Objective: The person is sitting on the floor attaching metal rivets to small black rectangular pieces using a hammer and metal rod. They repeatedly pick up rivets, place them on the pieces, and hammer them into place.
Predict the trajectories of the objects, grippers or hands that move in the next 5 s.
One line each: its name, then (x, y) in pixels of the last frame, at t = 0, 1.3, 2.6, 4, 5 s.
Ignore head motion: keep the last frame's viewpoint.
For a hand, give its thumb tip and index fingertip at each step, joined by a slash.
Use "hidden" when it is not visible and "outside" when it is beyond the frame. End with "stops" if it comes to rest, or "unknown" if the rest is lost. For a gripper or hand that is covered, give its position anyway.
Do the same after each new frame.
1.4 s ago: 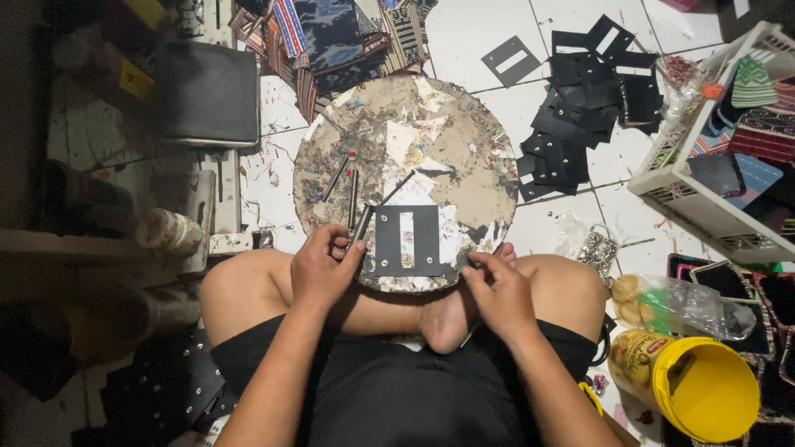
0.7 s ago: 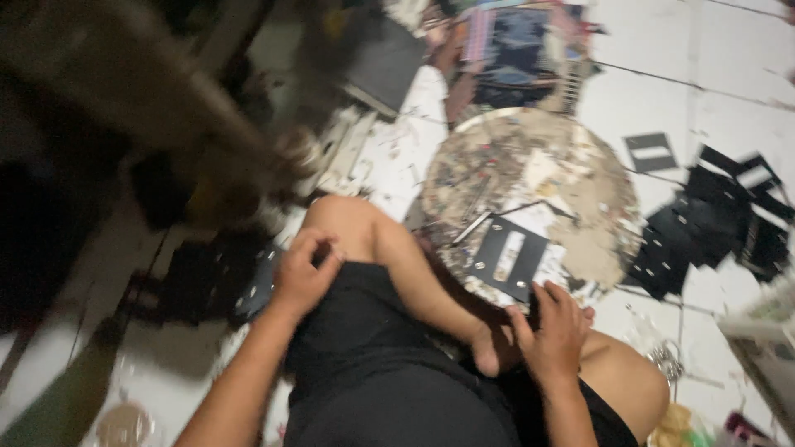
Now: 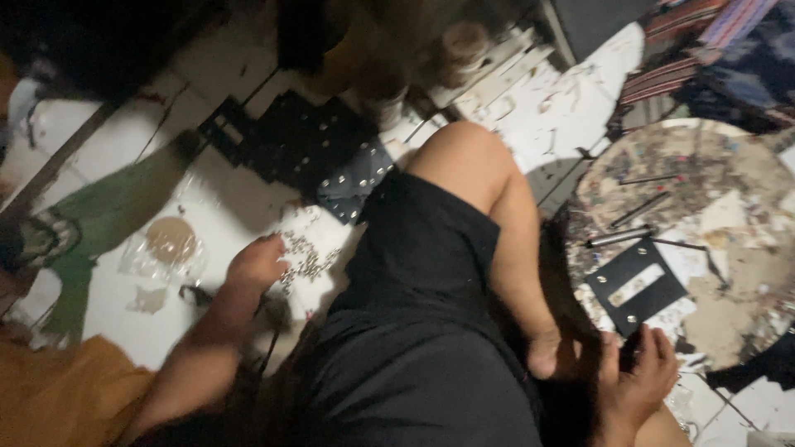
small metal rivet: hidden (577, 359) hidden (682, 298) (677, 297)
left hand: (286, 263)/(280, 255) (558, 353)/(555, 364) (566, 362)/(639, 335) (568, 361)/(637, 335) (575, 368)/(638, 335)
right hand: (611, 336)/(647, 327) (582, 378)/(594, 365) (664, 299)/(671, 291) (668, 298)/(690, 290) (666, 299)/(681, 294)

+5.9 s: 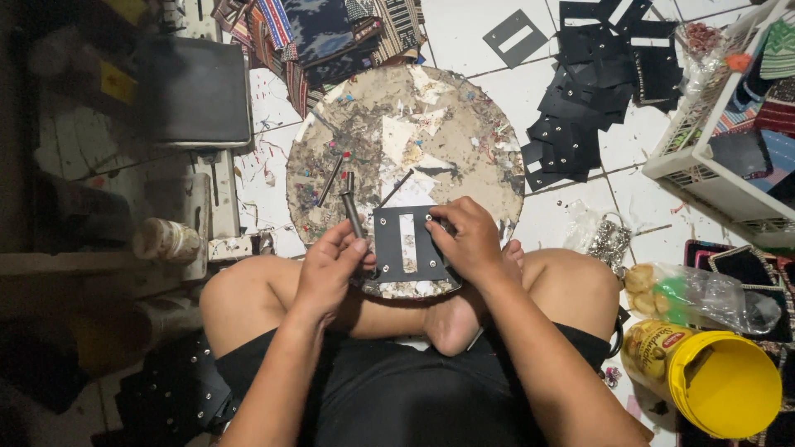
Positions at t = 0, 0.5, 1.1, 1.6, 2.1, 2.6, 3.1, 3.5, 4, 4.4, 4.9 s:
black slotted rectangular piece: (407, 242) (421, 253) stops
thick metal setting rod: (353, 217) (408, 203) (407, 204) (409, 205) (413, 210) (421, 211) (426, 209) (427, 206) stops
wooden-handled hammer: hidden hidden hidden hidden hidden hidden (516, 339) (516, 251) (462, 217) (483, 217) (495, 218)
left hand: (362, 242)/(360, 223) (417, 214)/(418, 196) (415, 211)/(418, 197) (416, 212)/(420, 199) (420, 219)/(423, 205) (424, 221)/(424, 214) stops
right hand: (429, 225)/(431, 213) (428, 226)/(431, 212) (429, 225)/(432, 214) (429, 226)/(432, 215) (429, 228)/(433, 209) (456, 239)/(462, 214) (518, 361)/(533, 350) (509, 277)/(519, 273) (455, 241)/(484, 246) (477, 238)/(487, 245) (475, 244)/(494, 254)

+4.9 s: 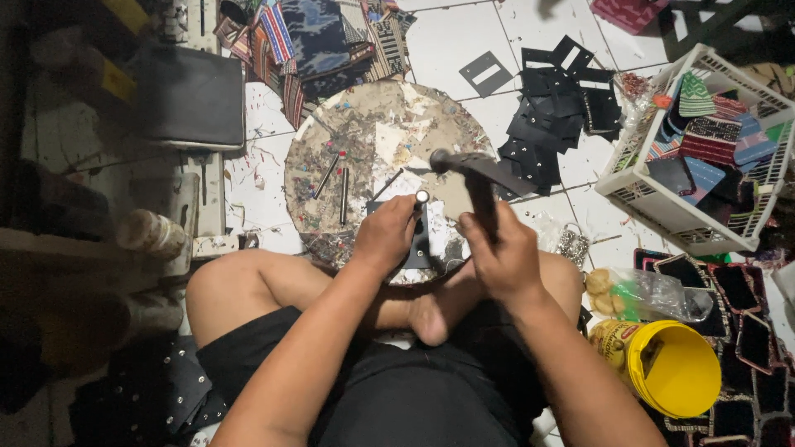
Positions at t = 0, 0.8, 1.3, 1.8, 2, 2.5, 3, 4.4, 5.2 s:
black slotted rectangular piece: (414, 242) (402, 237) (403, 270) (446, 318) (443, 316) (450, 320) (451, 315) (453, 333) (444, 288)
thick metal setting rod: (421, 201) (382, 190) (383, 222) (413, 263) (408, 251) (359, 213) (367, 231) stops
wooden-handled hammer: (481, 195) (509, 297) hidden hidden hidden hidden hidden hidden hidden
left hand: (413, 216)/(413, 210) (393, 198)/(398, 188) (388, 231)/(399, 219) (430, 272)/(430, 258) (413, 254)/(417, 257) (366, 230)/(349, 233) (439, 288)/(448, 262) (447, 333)/(453, 321) (433, 315)/(431, 299)
right hand: (464, 217)/(479, 228) (515, 304)/(524, 326) (480, 308)/(475, 291) (448, 286)/(446, 276) (449, 290)/(447, 279) (473, 297)/(469, 284) (473, 304)/(469, 287) (459, 331)/(451, 312) (453, 300)/(459, 289)

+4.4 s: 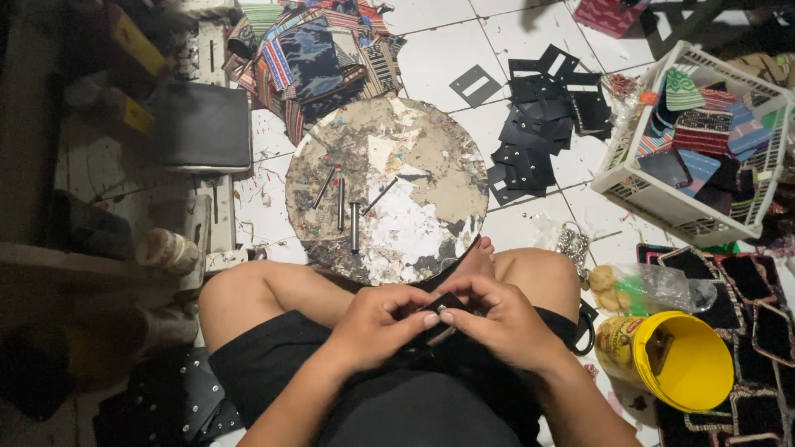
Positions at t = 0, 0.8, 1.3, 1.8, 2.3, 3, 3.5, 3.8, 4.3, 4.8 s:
black slotted rectangular piece: (440, 318) (429, 275) (417, 278) (426, 286) (421, 332) (423, 343) (419, 333) (400, 303) (397, 299) (395, 295)
left hand: (434, 316)/(440, 306) (416, 298)/(414, 282) (414, 308)/(409, 288) (407, 315)/(417, 298) (411, 337)/(417, 317) (419, 353)/(420, 332) (421, 343)/(420, 327) (370, 288)/(369, 278) (364, 286)/(362, 276) (364, 291)/(357, 276)
right hand: (443, 313)/(436, 297) (439, 288)/(445, 276) (423, 303)/(428, 283) (424, 303)/(431, 285) (432, 335)/(429, 319) (437, 344)/(432, 333) (430, 340)/(427, 335) (412, 336)/(419, 292) (414, 321)/(412, 310) (420, 318)/(427, 303)

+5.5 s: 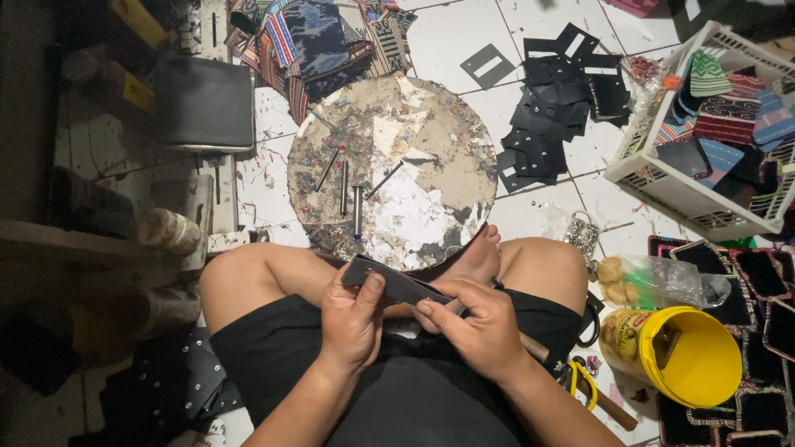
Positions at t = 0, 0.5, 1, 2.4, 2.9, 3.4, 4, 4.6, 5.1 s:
black slotted rectangular piece: (396, 283) (404, 292) (401, 313) (423, 325) (403, 278) (416, 268) (399, 262) (290, 323) (193, 375)
wooden-handled hammer: (533, 346) (533, 346) (533, 346) (533, 346) (533, 346) hidden hidden hidden (493, 298)
left hand: (377, 276)/(376, 277) (384, 281)/(385, 282) (378, 282)/(399, 273) (406, 296)/(399, 314) (367, 274)/(384, 281) (409, 303)/(424, 334) (387, 300)/(416, 320) (265, 333)/(269, 328) (181, 376)/(135, 373)
right hand: (422, 305)/(427, 292) (429, 309)/(434, 310) (433, 307)/(414, 291) (431, 296)/(430, 299) (425, 295)/(413, 288) (435, 282)/(432, 292) (429, 276)/(426, 282) (376, 305)/(370, 298) (479, 316)/(486, 310)

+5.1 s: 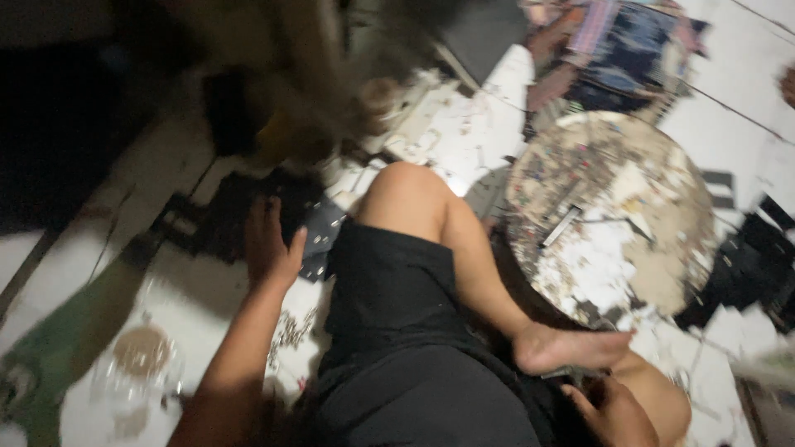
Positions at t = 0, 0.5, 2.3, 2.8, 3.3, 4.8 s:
wooden-handled hammer: (581, 382) (571, 382) hidden hidden hidden (438, 315)
black slotted rectangular piece: hidden hidden (794, 334) (714, 299) (735, 296) (597, 272)
left hand: (302, 229)/(276, 199) (299, 253)/(297, 202) unknown
right hand: (566, 388)/(570, 387) (561, 384)/(577, 394) (611, 313)/(606, 308) (681, 296)/(700, 301) (737, 311)/(735, 310) (664, 310)/(664, 304)

